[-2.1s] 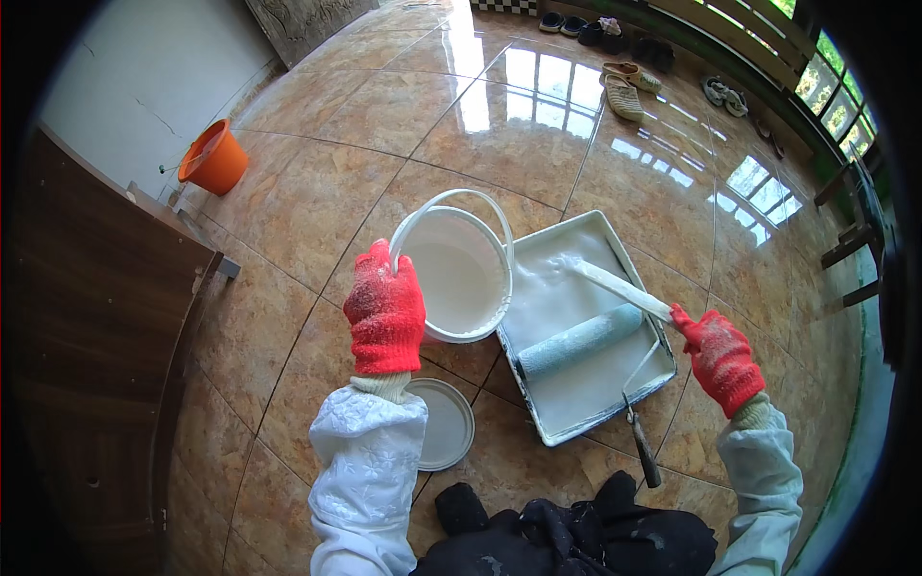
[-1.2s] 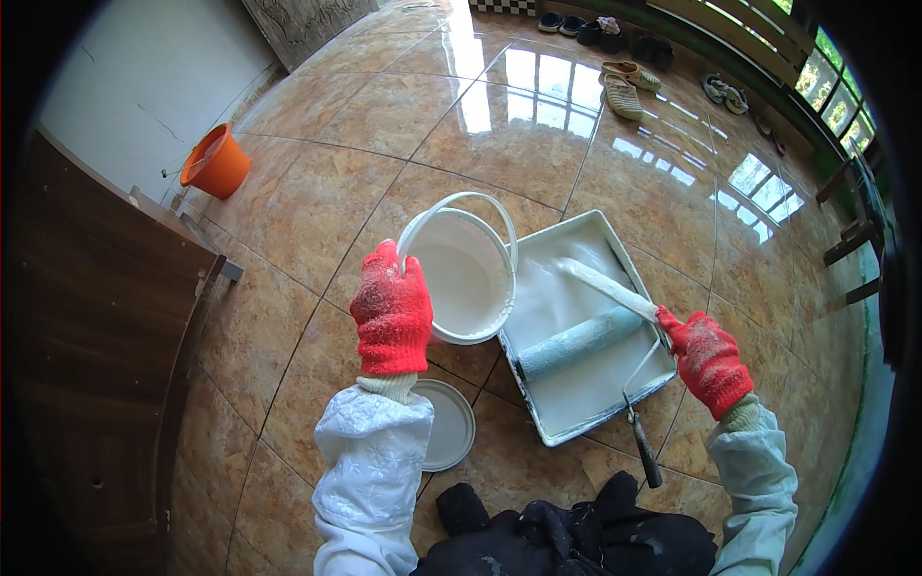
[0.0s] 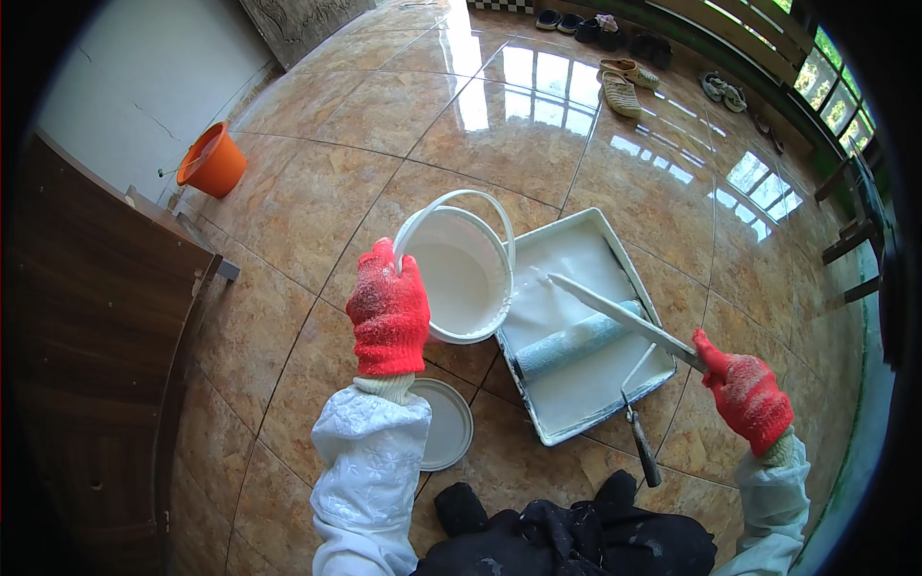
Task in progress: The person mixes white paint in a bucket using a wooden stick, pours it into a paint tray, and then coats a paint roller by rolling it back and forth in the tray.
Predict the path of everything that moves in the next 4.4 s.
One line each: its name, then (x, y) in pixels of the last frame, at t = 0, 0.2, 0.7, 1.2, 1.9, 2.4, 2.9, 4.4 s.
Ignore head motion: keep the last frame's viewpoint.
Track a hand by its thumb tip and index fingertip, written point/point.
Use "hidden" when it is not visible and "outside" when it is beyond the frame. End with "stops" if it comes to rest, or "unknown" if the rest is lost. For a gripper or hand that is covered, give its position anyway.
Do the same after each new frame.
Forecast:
paint-coated wooden stirring stick: (637, 323) (639, 325) (666, 324) (582, 311) (515, 279) (530, 327) (546, 320) (630, 295)
left hand: (404, 261)/(383, 243) (407, 261)/(385, 245) (406, 262)/(385, 247) (399, 265)/(379, 247) (415, 278)/(392, 256) (422, 287)/(402, 256) (416, 270)/(398, 246) (411, 252)/(388, 237)
right hand: (721, 375)/(697, 336) (727, 378)/(704, 337) (744, 389)/(727, 361) (694, 363)/(667, 327) (588, 285)/(546, 252) (601, 329)/(574, 310) (646, 357)/(622, 327) (732, 346)/(704, 310)

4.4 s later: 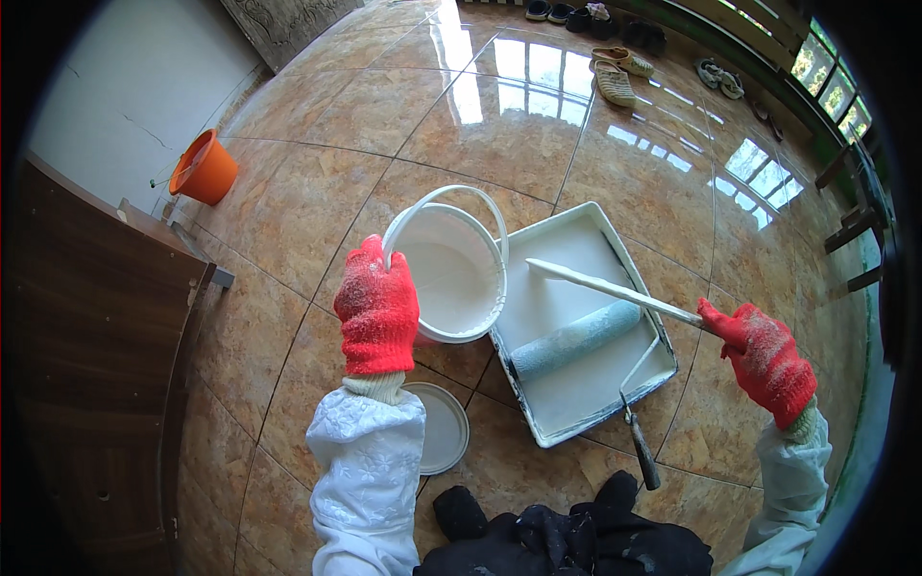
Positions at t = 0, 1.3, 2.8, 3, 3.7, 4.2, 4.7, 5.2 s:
white paint bucket with red label: (445, 272) (381, 306) (375, 307) (399, 301) (379, 301) (373, 306) stops
paint-coated wooden stirring stick: (627, 294) (606, 290) (624, 305) (609, 306) (612, 312) (599, 314) (599, 309) (603, 300)
left hand: (396, 256)/(374, 241) (332, 319)/(325, 312) (327, 328)/(323, 325) (343, 318)/(333, 310) (324, 321)/(316, 313) (318, 328)/(314, 325) (568, 484)/(576, 463) (646, 425)/(649, 427)
right hand: (734, 347)/(705, 309) (685, 345)/(663, 305) (696, 351)/(681, 315) (690, 355)/(671, 320) (687, 351)/(669, 319) (683, 352)/(663, 324) (675, 351)/(657, 321) (675, 345)/(660, 314)

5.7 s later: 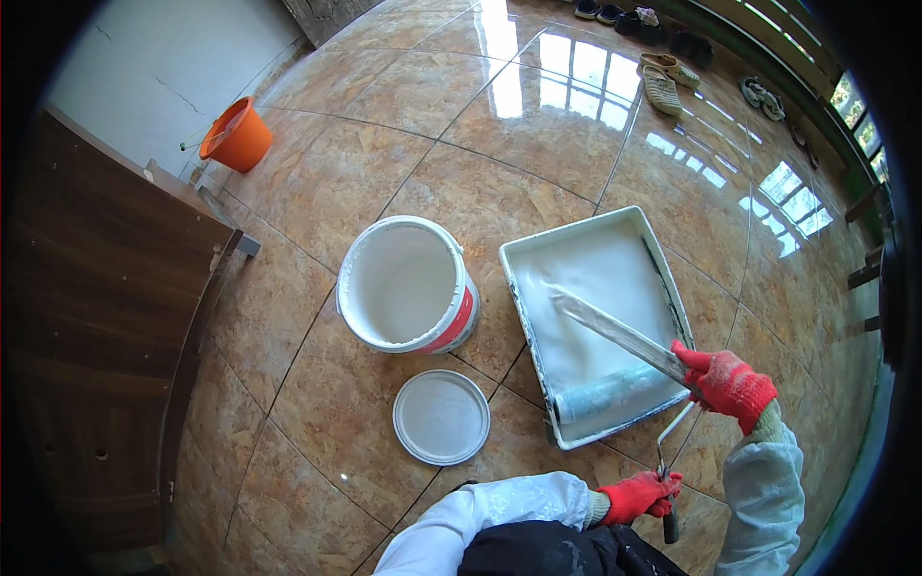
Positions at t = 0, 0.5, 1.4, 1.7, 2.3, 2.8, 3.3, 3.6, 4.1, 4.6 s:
paint-coated wooden stirring stick: (628, 338) (649, 316) (627, 324) (646, 350) (664, 312) (644, 353) (643, 322) (638, 354) (637, 333) (671, 338)
left hand: (676, 479)/(679, 480) (676, 485)/(680, 486) (670, 483)/(674, 483) (668, 481)/(672, 483) (666, 480)/(668, 481) (664, 479)/(666, 480) (661, 477)/(662, 479) (661, 478)/(662, 479) (660, 476)/(661, 477) (657, 476)/(654, 483)
right hand: (694, 375)/(678, 345) (705, 376)/(702, 331) (681, 394)/(679, 350) (698, 420)/(694, 377) (700, 383)/(702, 342) (693, 425)/(693, 382) (686, 396)/(689, 354) (688, 428)/(688, 383) (683, 406)/(684, 364) (706, 413)/(712, 367)

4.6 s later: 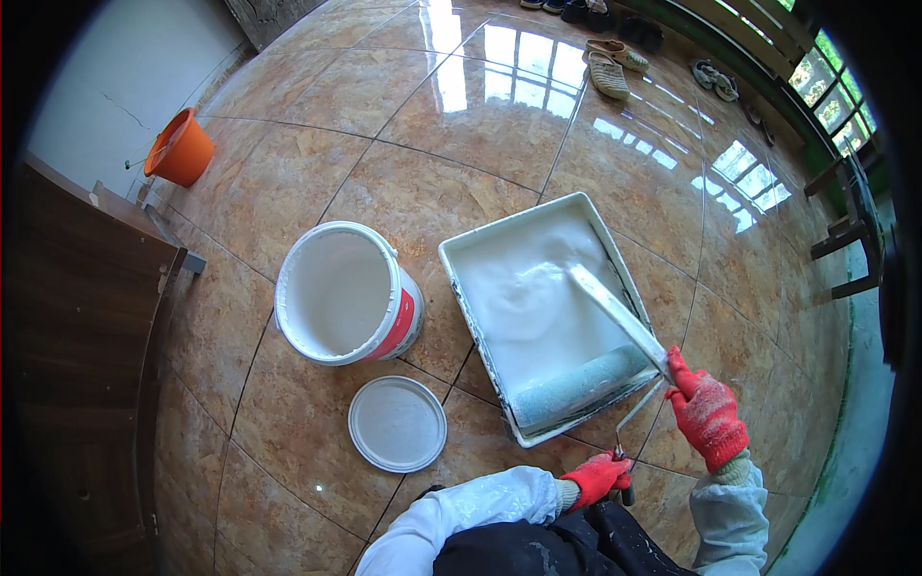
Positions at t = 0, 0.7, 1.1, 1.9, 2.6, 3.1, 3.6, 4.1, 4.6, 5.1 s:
paint-coated wooden stirring stick: (628, 324) (598, 343) (630, 308) (623, 333) (622, 317) (603, 327) (596, 325) (569, 325) (583, 320) (577, 319)
left hand: (630, 462)/(628, 468) (503, 350)/(472, 317) (490, 340)/(462, 311) (480, 338)/(463, 321) (479, 341)/(470, 325) stops
right hand: (673, 397)/(675, 351) (653, 408)/(651, 361) (672, 369)/(673, 329) (667, 369)/(651, 344) (657, 375)/(660, 329) (653, 388)/(652, 341) (643, 385)/(641, 337) (625, 380)/(620, 330) stops

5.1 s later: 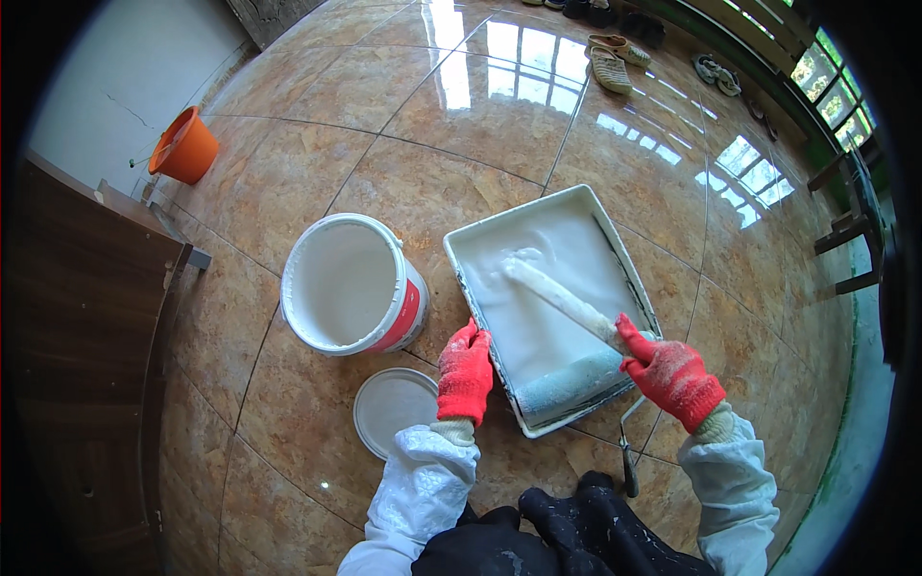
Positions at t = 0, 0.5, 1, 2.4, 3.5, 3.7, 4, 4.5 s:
paint-coated wooden stirring stick: (579, 311) (600, 317) (602, 305) (542, 381) (503, 370) (500, 369) (500, 366) (495, 361)
light blue paint roller with black handle: (585, 379) (585, 379) (585, 379) (589, 365) (551, 282) (541, 274) (539, 264) (529, 245)
left hand: (485, 333)/(478, 321) (485, 333)/(477, 322) (482, 333)/(474, 322) (565, 403)/(578, 396) (514, 394)/(538, 380) (512, 393)/(534, 378) (511, 387)/(534, 373) (507, 379)/(531, 368)
right hand: (630, 366)/(625, 318) (649, 373)/(646, 326) (649, 367)/(647, 318) (615, 468)/(638, 433) (607, 389)/(614, 361) (603, 377)/(609, 350) (598, 364)/(601, 336) (589, 343)/(592, 326)

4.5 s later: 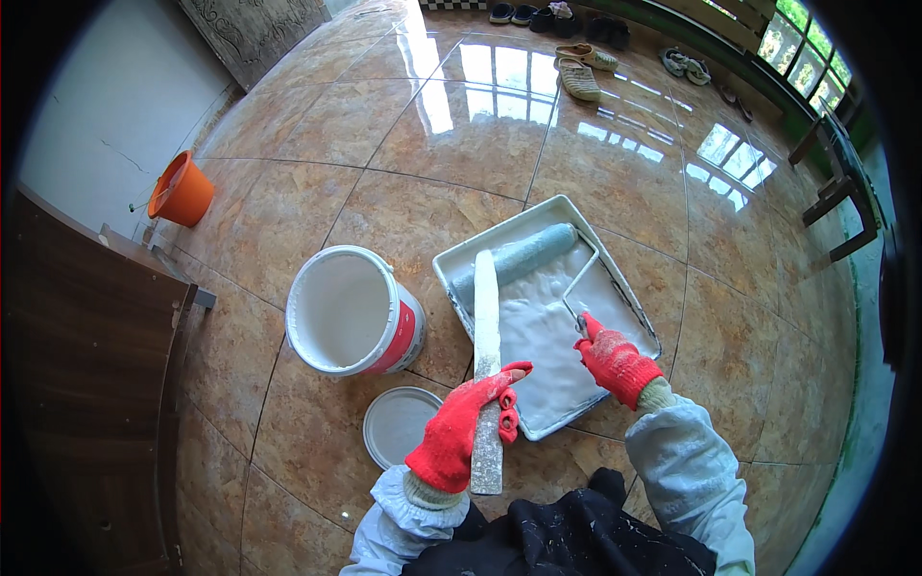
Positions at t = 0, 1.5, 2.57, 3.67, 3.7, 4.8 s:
paint-coated wooden stirring stick: (487, 367) (482, 378) (481, 387) (480, 405) stops
light blue paint roller with black handle: (516, 259) (543, 268) (577, 205) (558, 206) (562, 204) (543, 248)
left hand: (498, 382)/(522, 372) (494, 393)/(518, 380) (491, 406)/(515, 394) (491, 428)/(516, 417) (495, 428)/(518, 416) (492, 422)/(519, 410)
right hand: (582, 344)/(584, 328) (612, 369)/(620, 334) (646, 315)/(645, 266) (644, 313)/(630, 267) (645, 311)/(632, 264) (620, 367)/(618, 322)

